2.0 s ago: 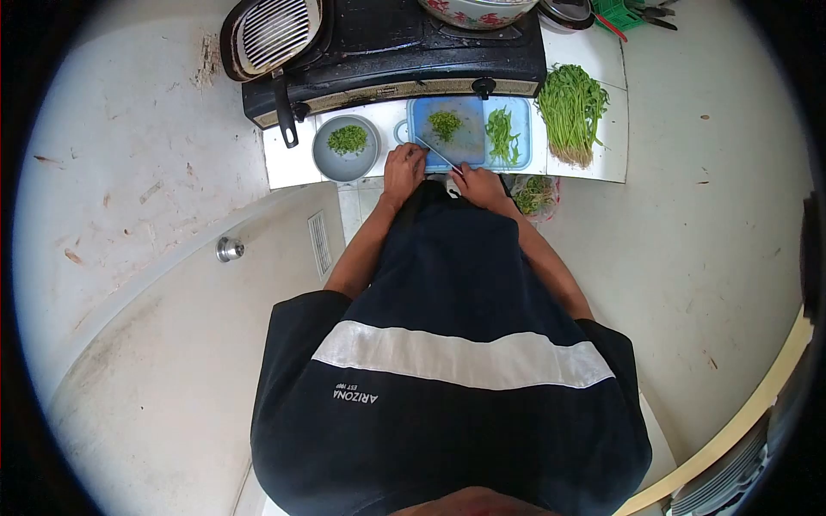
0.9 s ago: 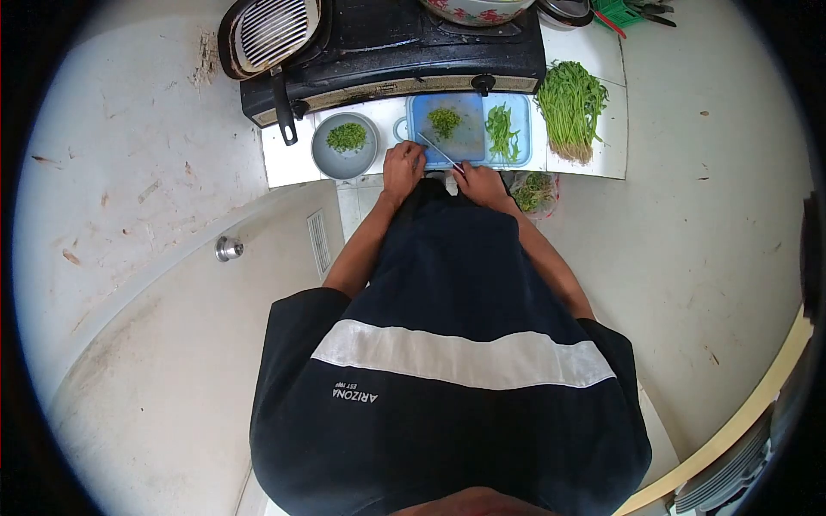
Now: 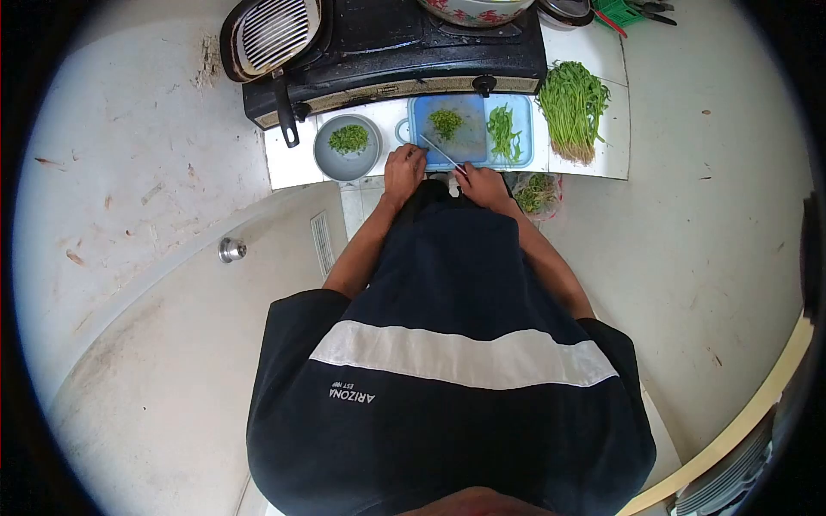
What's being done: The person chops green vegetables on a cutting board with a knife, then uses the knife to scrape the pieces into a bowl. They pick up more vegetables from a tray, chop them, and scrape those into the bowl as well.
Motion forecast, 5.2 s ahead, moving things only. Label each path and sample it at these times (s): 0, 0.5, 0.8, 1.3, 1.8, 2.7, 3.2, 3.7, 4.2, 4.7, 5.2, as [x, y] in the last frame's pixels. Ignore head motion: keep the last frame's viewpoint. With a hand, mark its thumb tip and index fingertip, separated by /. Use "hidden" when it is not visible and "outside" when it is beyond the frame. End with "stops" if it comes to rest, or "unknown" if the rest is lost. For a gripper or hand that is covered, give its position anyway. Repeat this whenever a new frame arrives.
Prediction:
left hand: [423, 159]/[426, 151] [423, 157]/[424, 152] [424, 157]/[424, 153] [421, 153]/[421, 149] [422, 155]/[422, 151] [425, 155]/[423, 152] [418, 159]/[422, 151] [421, 150]/[422, 146] [422, 150]/[410, 144] stops

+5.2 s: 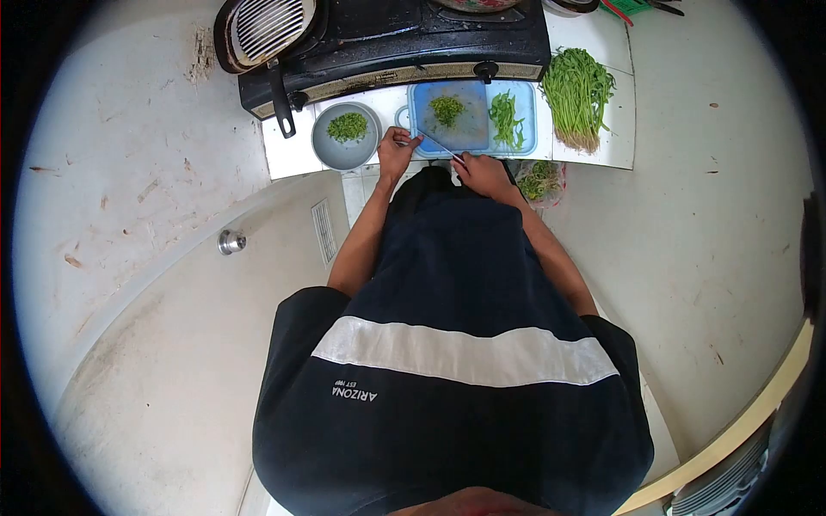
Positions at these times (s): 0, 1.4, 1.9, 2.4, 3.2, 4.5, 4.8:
knife with red handle: [445, 148] [447, 151] [449, 145] [442, 149] [460, 141] [449, 133] [457, 137]
left hand: [422, 138]/[407, 136] [422, 138]/[408, 137] [420, 139]/[408, 139] [405, 134]/[403, 131] [428, 137]/[433, 114] [421, 144]/[422, 121] [428, 133]/[430, 104]
right hand: [453, 164]/[465, 164] [454, 167]/[466, 167] [458, 162]/[470, 162] [455, 166]/[466, 163] [472, 160]/[481, 157] [456, 151]/[467, 148] [464, 153]/[476, 150]

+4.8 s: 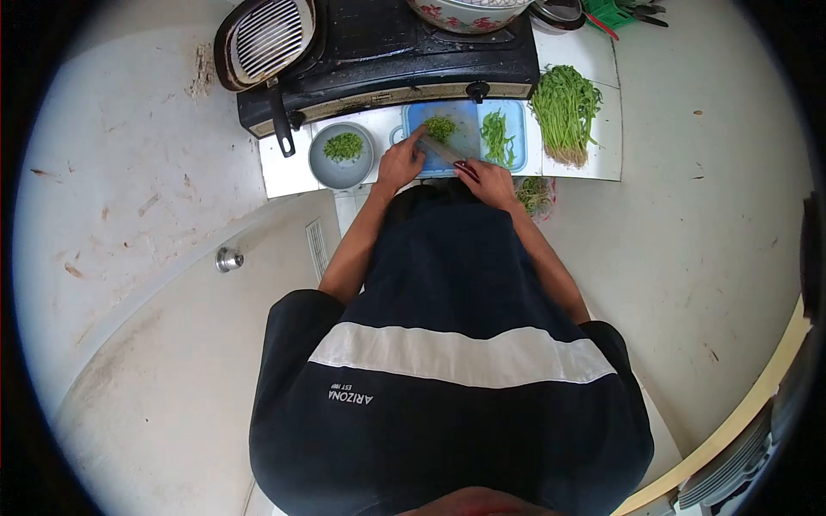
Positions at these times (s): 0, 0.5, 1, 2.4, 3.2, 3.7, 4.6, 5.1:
knife with red handle: [450, 156] [513, 164] [538, 173] [545, 160] [525, 122] [475, 139] [445, 106] [466, 117]
green leafy sprig: hidden hidden hidden [504, 126] [504, 145] [459, 192] [422, 142] [407, 148]
left hand: [422, 153]/[424, 124] [467, 148]/[474, 138] [484, 143]/[495, 137] [502, 128]/[504, 126] [500, 154]/[498, 139] [452, 194]/[454, 189] [413, 145]/[419, 144] [411, 150]/[413, 148]
right hand: [458, 171]/[469, 168] [512, 180]/[518, 186] [535, 191]/[538, 197] [542, 179]/[543, 185] [513, 153]/[509, 144] [470, 173]/[469, 171] [426, 138]/[430, 139] [466, 137]/[473, 141]

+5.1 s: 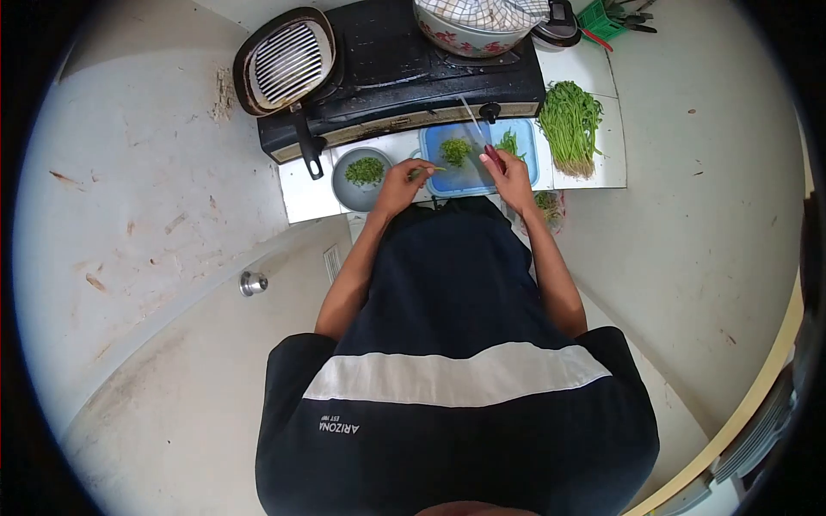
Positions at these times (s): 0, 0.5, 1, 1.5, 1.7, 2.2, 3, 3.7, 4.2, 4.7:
knife with red handle: [483, 137] [477, 178] [473, 182] stops
green leafy sprig: [430, 169] [435, 183] [442, 179] stops
left hand: [434, 171]/[435, 169] [439, 175]/[438, 170] [445, 188]/[444, 176] stops
right hand: [484, 155]/[490, 159] [489, 192]/[494, 192] [485, 196]/[492, 193] [485, 199]/[490, 194] [484, 198]/[491, 194] [485, 195]/[492, 189] [480, 193]/[489, 189] stops

